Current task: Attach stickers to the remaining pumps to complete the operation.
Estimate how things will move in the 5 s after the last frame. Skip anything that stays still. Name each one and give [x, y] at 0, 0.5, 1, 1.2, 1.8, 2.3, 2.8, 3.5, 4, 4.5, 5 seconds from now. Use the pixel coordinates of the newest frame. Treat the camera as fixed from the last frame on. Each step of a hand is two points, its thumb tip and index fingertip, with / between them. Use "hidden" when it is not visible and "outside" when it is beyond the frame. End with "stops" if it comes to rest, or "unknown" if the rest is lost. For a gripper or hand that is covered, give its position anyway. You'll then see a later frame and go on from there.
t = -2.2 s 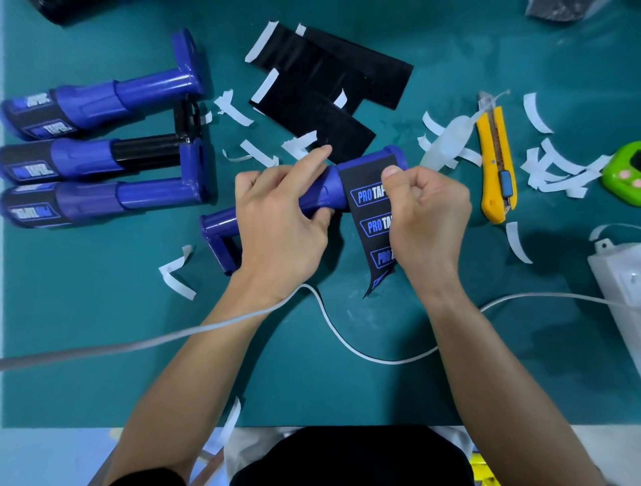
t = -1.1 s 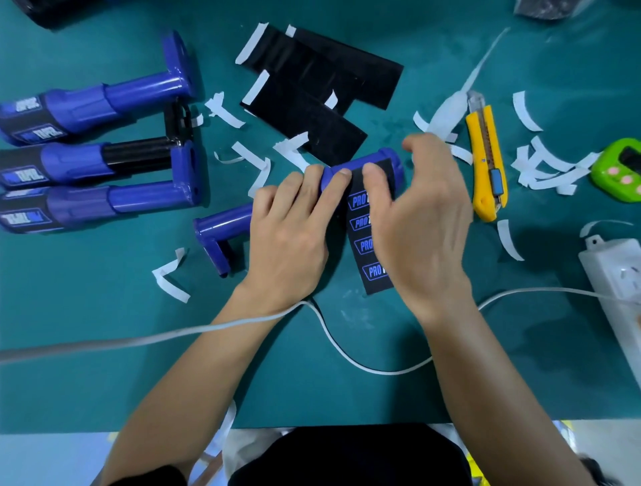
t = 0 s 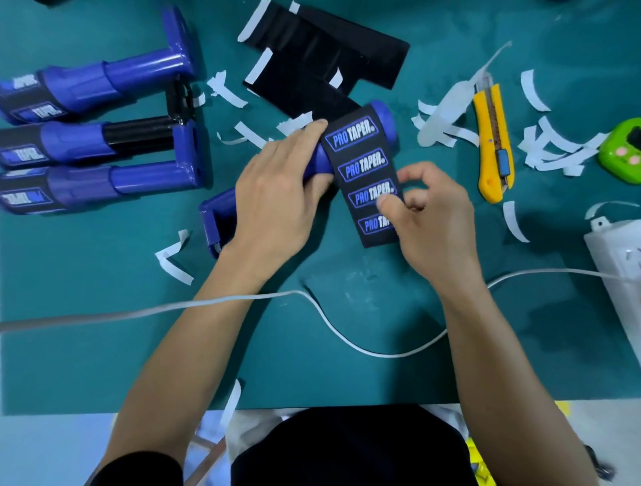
blue hand pump: [306, 165] [304, 157] [358, 173] [338, 138] [388, 189] [390, 190] [391, 187] [386, 186] [389, 185] [387, 186] [382, 193]
black ProTaper sticker: [365, 178] [354, 142] [350, 78] [339, 127] [324, 185] [324, 185] [323, 186] [324, 191] stops
translucent glue bottle: [447, 113] [447, 113] [447, 113] [447, 113] [447, 113] [447, 113] [447, 113] [447, 113] [447, 111] [450, 135] [423, 168]
left hand: [322, 177]/[313, 125] [318, 178]/[318, 126] [337, 140]/[373, 161] [319, 182]/[314, 99] [326, 202]/[299, 165] [325, 208]/[309, 163] [315, 203]/[310, 169] [330, 222]/[313, 167] [323, 219]/[307, 171] stops
right hand: [381, 196]/[392, 187] [395, 155]/[394, 164] [370, 49]/[359, 98] [303, 145]/[327, 120] [342, 211]/[354, 198] [344, 198]/[354, 209] [341, 198]/[352, 175] [354, 192]/[340, 161] [435, 131]/[468, 79] [397, 149]/[429, 94] [411, 181]/[415, 146]

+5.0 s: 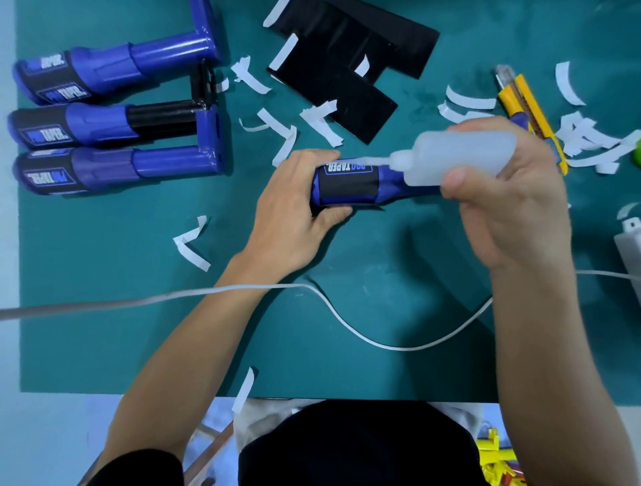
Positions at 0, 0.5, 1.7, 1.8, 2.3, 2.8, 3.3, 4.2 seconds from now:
blue hand pump: [406, 185] [411, 178] [403, 172] [403, 172] [402, 167] [404, 167] [407, 167] [414, 168]
translucent glue bottle: [459, 157] [492, 127] [420, 186] [421, 187] [415, 196] [415, 199] [426, 198] [454, 196]
right hand: [443, 171]/[450, 134] [457, 151]/[462, 135] [378, 184]/[398, 180] [379, 185]/[398, 178] [376, 186]/[388, 189] [376, 188]/[392, 188] [385, 185]/[402, 184] [412, 185]/[431, 186]

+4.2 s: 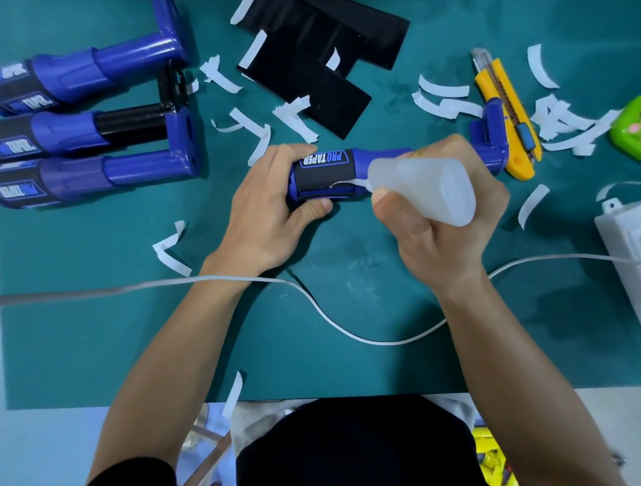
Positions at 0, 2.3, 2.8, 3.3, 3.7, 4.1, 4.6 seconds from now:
translucent glue bottle: [424, 186] hidden hidden hidden [415, 47] stops

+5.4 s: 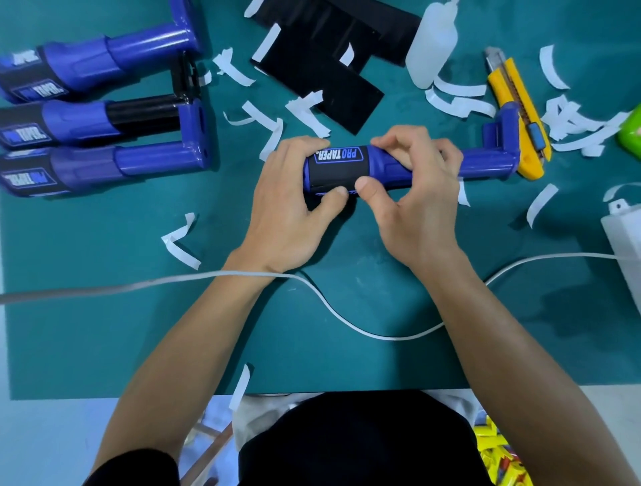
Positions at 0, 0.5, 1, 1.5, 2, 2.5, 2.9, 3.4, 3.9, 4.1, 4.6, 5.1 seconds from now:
left hand: [338, 191]/[324, 152] [336, 182]/[327, 157] [324, 176]/[326, 152] [322, 164]/[322, 147] [307, 191]/[323, 143] [313, 197]/[326, 149] [311, 189]/[321, 150] [312, 186]/[324, 150] [324, 174]/[321, 148] [318, 168]/[317, 144] [294, 161]/[310, 139] [290, 156]/[308, 136]
right hand: [369, 175]/[387, 146] [366, 171]/[382, 147] [376, 173]/[383, 151] [353, 168]/[379, 149] [361, 167]/[371, 136] [339, 179]/[360, 147] [340, 177]/[360, 148] [341, 176]/[361, 149] [344, 171]/[361, 150] [344, 169]/[362, 151] [350, 166]/[363, 151] [336, 165]/[357, 154]

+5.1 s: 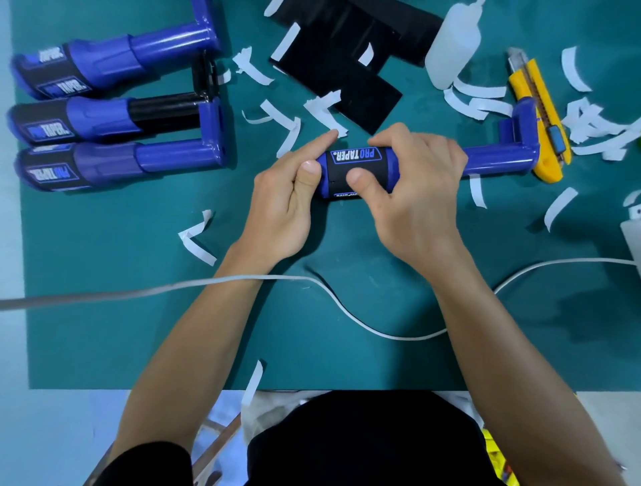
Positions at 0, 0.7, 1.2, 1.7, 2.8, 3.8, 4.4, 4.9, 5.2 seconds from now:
blue hand pump: [423, 165] [422, 166] [396, 172] [361, 208] [362, 220] [366, 218] [365, 222] [364, 230] [369, 233]
black ProTaper sticker: [357, 171] [356, 171] [347, 143] [325, 149] [322, 164] [329, 165] [323, 155] [339, 161] [344, 165]
left hand: [308, 156]/[326, 136] [307, 149]/[329, 135] [331, 184]/[330, 134] [310, 161]/[323, 108] [300, 161]/[312, 116] [311, 163]/[314, 112] [333, 143]/[312, 92] [351, 146]/[343, 117] [359, 147]/[348, 120]
right hand: [354, 166]/[375, 154] [372, 159]/[369, 133] [371, 195]/[388, 158] [339, 159]/[340, 161] [340, 173]/[333, 171] [351, 174]/[339, 174] [365, 151]/[351, 211] [348, 160]/[344, 129] [355, 162]/[353, 139]

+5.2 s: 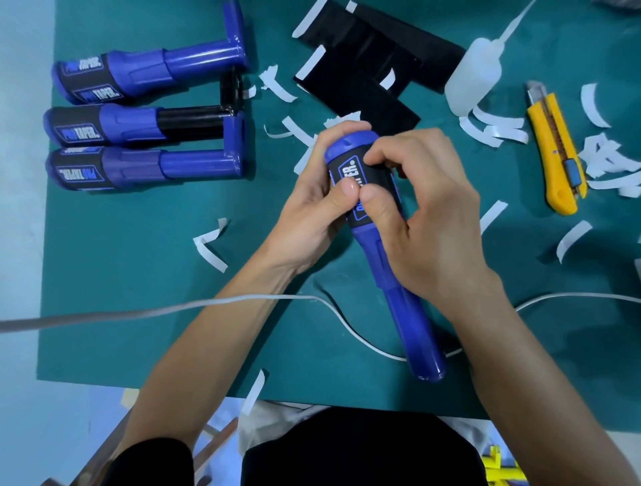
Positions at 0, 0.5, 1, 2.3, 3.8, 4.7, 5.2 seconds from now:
blue hand pump: [381, 253] [381, 256] [382, 256] [382, 259] [354, 261] [382, 230] [391, 231]
black ProTaper sticker: [361, 185] [362, 186] [363, 186] [362, 189] [342, 194] [339, 187] [348, 197]
left hand: [378, 172]/[367, 142] [382, 174]/[371, 146] [385, 176]/[372, 148] [382, 174]/[370, 151] [352, 172]/[366, 148] [368, 229]/[348, 125] [335, 166]/[339, 152]
right hand: [372, 184]/[372, 161] [373, 180]/[374, 157] [374, 184]/[378, 164] [372, 189]/[381, 169] [390, 185]/[390, 150] [352, 255]/[350, 208] [370, 255]/[353, 213]

